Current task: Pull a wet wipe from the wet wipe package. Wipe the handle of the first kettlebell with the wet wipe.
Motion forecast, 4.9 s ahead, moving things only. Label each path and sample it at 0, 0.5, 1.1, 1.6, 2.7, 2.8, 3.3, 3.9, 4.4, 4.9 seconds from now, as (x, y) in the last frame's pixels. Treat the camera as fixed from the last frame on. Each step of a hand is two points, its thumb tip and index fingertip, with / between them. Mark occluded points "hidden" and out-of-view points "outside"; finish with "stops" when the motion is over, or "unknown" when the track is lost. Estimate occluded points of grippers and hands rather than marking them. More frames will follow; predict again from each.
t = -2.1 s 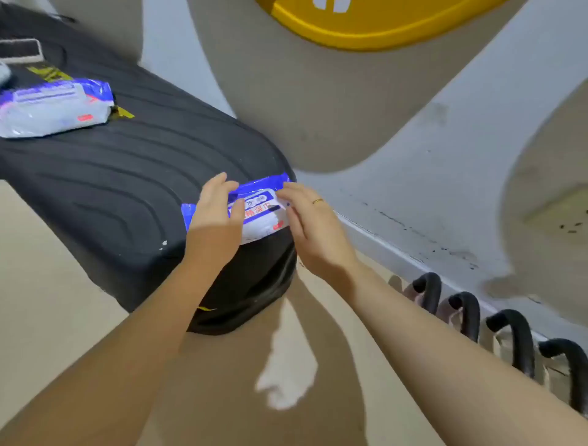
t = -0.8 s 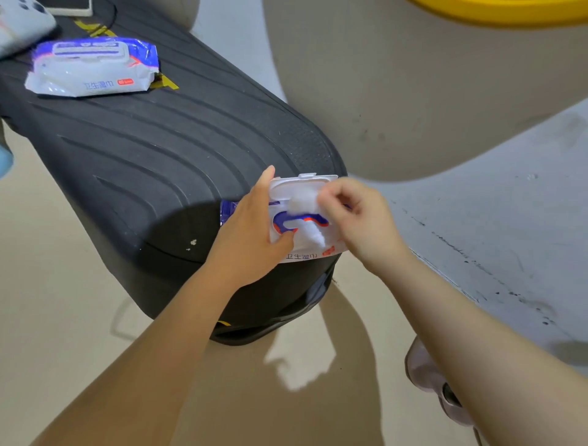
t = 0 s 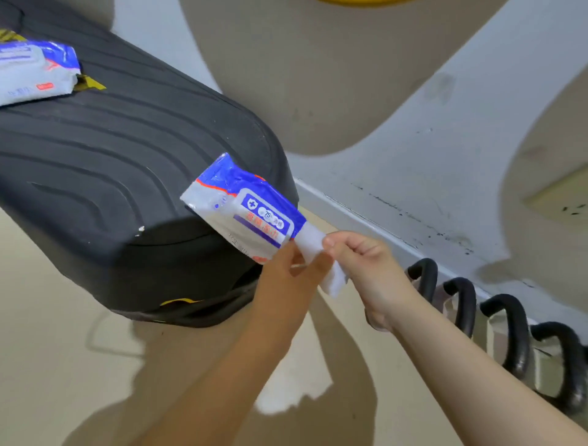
blue and white wet wipe package: (250, 213) (331, 279) (309, 289) (325, 237) (176, 175) stops
white wet wipe: (322, 256) (365, 301) (375, 302) (372, 298) (351, 264) (367, 272) (420, 286) (462, 307) (459, 312) (472, 296)
left hand: (332, 245)/(329, 256) (365, 288)/(372, 299) (299, 306)/(277, 286) (329, 277)/(328, 277) (362, 263)/(351, 277) (376, 277)/(363, 289) (414, 283)/(407, 297) (450, 304)/(454, 308) (454, 293)/(452, 282) (425, 294)/(424, 275)
right hand: (320, 241)/(313, 251) (369, 286)/(361, 294) (373, 285)/(370, 289) (350, 247)/(350, 256) (357, 256)/(354, 258) (375, 262)/(374, 264) (438, 276)/(436, 287) (477, 292)/(481, 296) (466, 309)/(443, 295) (503, 277)/(499, 283)

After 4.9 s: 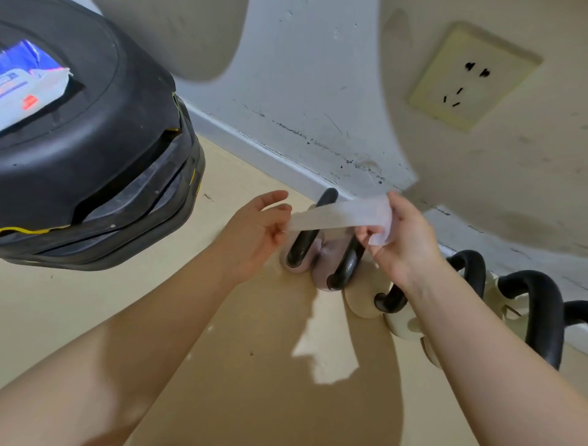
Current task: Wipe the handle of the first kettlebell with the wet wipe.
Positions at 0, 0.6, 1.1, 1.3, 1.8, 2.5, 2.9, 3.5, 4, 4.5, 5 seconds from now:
white wet wipe: (345, 215) (317, 224) (306, 240) (321, 220) (322, 215) (324, 208) (324, 207) (327, 203) (318, 208) (310, 212) (307, 235)
left hand: (291, 215)/(294, 195) (319, 240)/(312, 233) (313, 243)/(304, 244) (312, 243)/(305, 238) (313, 243)/(306, 237) (313, 243)/(304, 238) (311, 246)/(305, 238) (310, 242)/(303, 240) (310, 241)/(306, 241) (299, 253)/(303, 244) (289, 249)/(292, 227)
right hand: (381, 192)/(375, 199) (332, 209)/(314, 196) (308, 239)/(305, 235) (331, 225)/(319, 216) (325, 213)/(317, 210) (330, 205)/(321, 203) (331, 207)/(319, 208) (328, 206)/(323, 208) (315, 172)/(319, 183) (316, 203)/(312, 212) (294, 229)/(294, 244)

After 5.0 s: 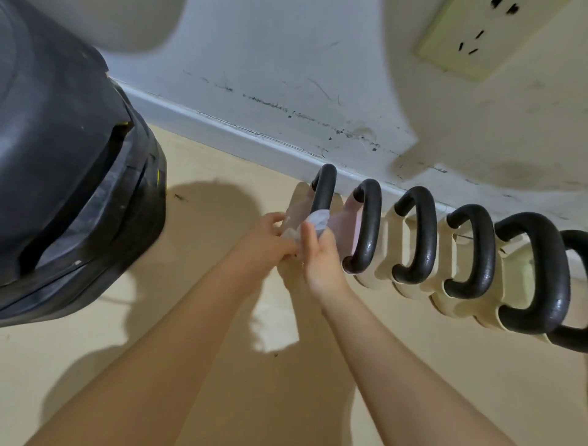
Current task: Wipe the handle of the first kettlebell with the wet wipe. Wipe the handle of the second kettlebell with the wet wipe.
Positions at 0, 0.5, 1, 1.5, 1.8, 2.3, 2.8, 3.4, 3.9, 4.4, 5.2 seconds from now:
white wet wipe: (314, 223) (292, 238) (304, 204) (297, 241) (290, 230) (290, 235) (308, 193) (334, 157) (362, 165) (392, 172) hidden
left hand: (304, 244)/(297, 217) (269, 232)/(274, 228) (289, 249)/(297, 232) (309, 256)/(303, 267) (270, 259)/(275, 241) (258, 250)/(270, 233) (303, 231)/(319, 208) (330, 233)/(323, 216) (323, 230)/(327, 212) (317, 230)/(320, 197) (374, 245)/(367, 259)
right hand: (301, 219)/(299, 234) (273, 244)/(264, 252) (301, 188)/(303, 196) (297, 243)/(320, 242) (313, 280)/(326, 270) (313, 248)/(309, 224) (310, 194)/(318, 168) (329, 161)/(326, 172) (319, 161)/(316, 176) (408, 163)/(401, 142) (385, 217)/(354, 214)

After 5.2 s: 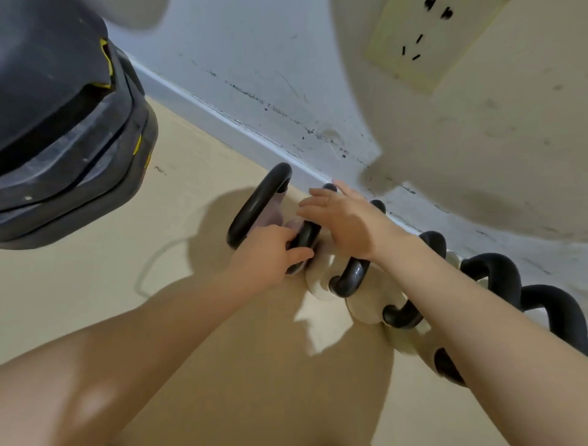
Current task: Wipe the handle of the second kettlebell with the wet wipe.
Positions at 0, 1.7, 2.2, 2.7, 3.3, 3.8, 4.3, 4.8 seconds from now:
white wet wipe: hidden (328, 183) (320, 205) (316, 213) (316, 234) (315, 252) hidden hidden
left hand: (310, 248)/(293, 258) (307, 245)/(305, 246) (307, 245)/(304, 248) (308, 245)/(296, 254) (287, 251)/(305, 246) (286, 246)/(302, 261) (278, 238)/(292, 249) (300, 261)/(289, 254)
right hand: (326, 221)/(301, 214) (326, 179)/(321, 188) (333, 195)/(328, 199) (324, 192)/(307, 208) (297, 236)/(298, 229) (300, 252)/(289, 237) (283, 226)/(290, 227) (303, 202)/(309, 210)

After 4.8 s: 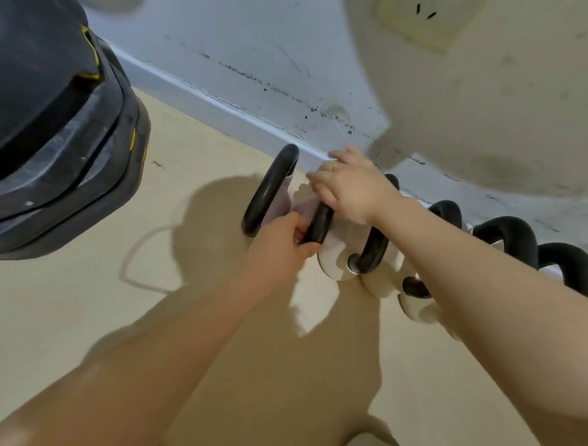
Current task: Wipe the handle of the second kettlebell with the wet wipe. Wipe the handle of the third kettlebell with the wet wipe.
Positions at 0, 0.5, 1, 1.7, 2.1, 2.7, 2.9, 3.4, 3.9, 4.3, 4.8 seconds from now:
white wet wipe: hidden hidden hidden hidden hidden (360, 243) (365, 235) (384, 229) (445, 233) (407, 220) (386, 185)
left hand: (319, 243)/(307, 236) (287, 227)/(291, 222) (263, 218)/(279, 208) (317, 244)/(315, 227) (302, 240)/(306, 234) (360, 243)/(352, 259) (372, 243)/(374, 228) (376, 203)/(381, 223) (380, 220)/(376, 222) (386, 243)/(375, 235) (384, 243)/(378, 245)
right hand: (317, 183)/(320, 191) (303, 236)/(306, 238) (311, 241)/(317, 242) (337, 158)/(338, 173) unknown

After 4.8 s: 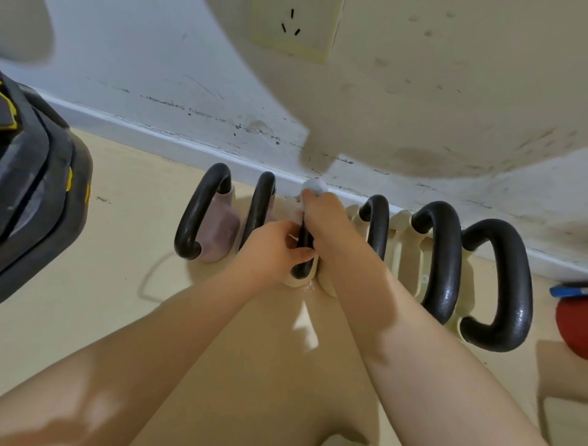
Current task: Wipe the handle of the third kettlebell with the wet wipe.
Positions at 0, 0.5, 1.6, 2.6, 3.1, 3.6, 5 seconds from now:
white wet wipe: (312, 189) (308, 190) (307, 191) (302, 213) (299, 261) (307, 260) hidden
left hand: (313, 246)/(308, 249) (314, 246)/(306, 251) (319, 248)/(315, 249) (311, 250)/(299, 259) (271, 230)/(282, 208) (267, 228)/(285, 221) (244, 251)/(261, 242)
right hand: (303, 193)/(295, 207) (310, 189)/(313, 181) (315, 174)/(326, 197) (300, 210)/(284, 219) (282, 273)/(290, 260) (287, 282)/(289, 256) (293, 275)/(301, 274)

